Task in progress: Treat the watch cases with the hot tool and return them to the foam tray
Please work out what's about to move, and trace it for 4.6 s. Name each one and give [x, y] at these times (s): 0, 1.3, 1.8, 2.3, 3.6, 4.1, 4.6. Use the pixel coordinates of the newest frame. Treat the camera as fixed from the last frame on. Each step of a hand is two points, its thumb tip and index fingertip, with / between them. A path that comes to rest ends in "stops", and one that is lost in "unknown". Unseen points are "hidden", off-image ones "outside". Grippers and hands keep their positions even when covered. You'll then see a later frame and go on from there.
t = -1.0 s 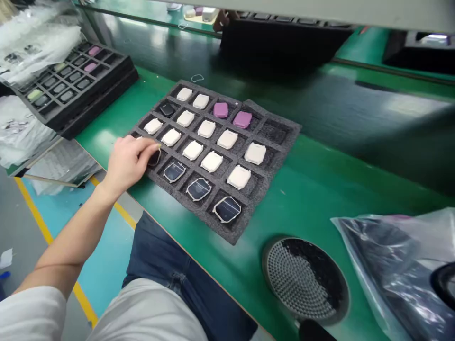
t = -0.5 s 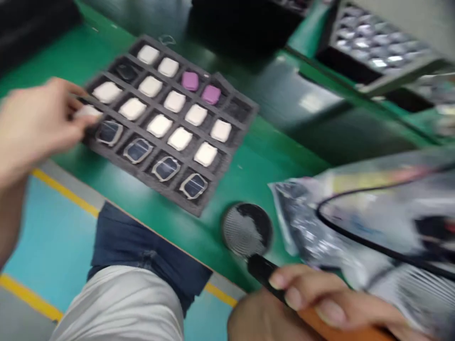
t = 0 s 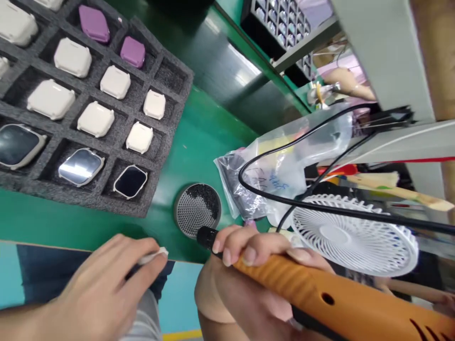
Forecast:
orange electric screwdriver: [320, 294] [212, 258] [231, 265] [254, 273] [217, 266] stops
right hand: outside/[297, 258] [203, 291]/[212, 269] unknown

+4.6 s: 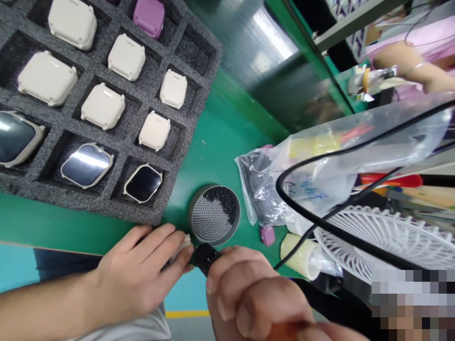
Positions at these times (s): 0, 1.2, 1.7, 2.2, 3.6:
orange electric screwdriver: [259, 317] hidden [222, 277] hidden [249, 293]

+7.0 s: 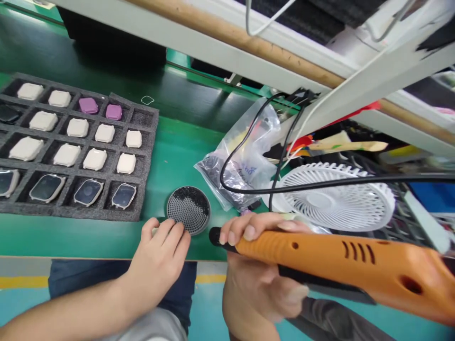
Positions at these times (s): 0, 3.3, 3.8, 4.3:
orange electric screwdriver: [334, 260] hidden [181, 230] [224, 227]
left hand: [179, 244]/[188, 235] [160, 247]/[168, 235] [160, 246]/[168, 235] [160, 252]/[169, 237]

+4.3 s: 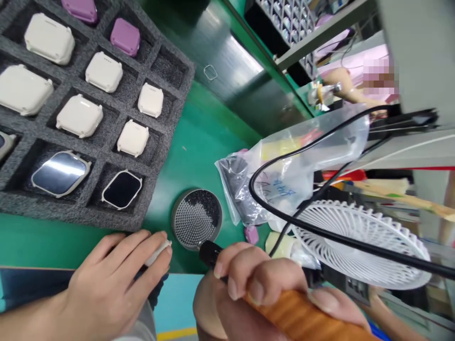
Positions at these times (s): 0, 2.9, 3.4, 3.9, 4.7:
orange electric screwdriver: [295, 313] hidden hidden [192, 266] [296, 307]
left hand: [155, 271]/[171, 251] [166, 271]/[172, 253] [163, 273]/[170, 254] [162, 268]/[172, 253] [151, 261]/[167, 247]

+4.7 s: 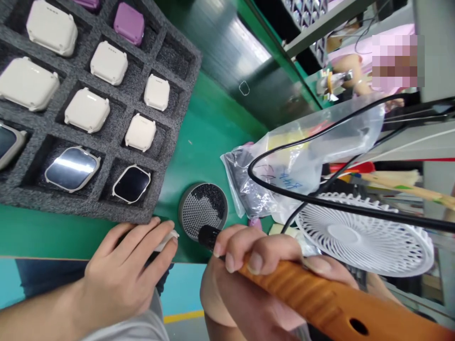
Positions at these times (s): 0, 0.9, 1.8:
orange electric screwdriver: [313, 296] hidden [251, 302]
left hand: [162, 253]/[176, 239] [172, 256]/[181, 242] [170, 248]/[178, 243]

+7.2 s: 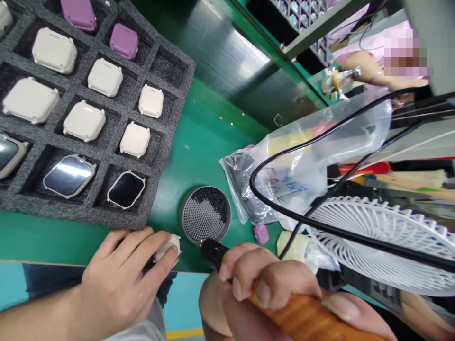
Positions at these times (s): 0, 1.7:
left hand: [156, 262]/[177, 248] [166, 270]/[182, 253]

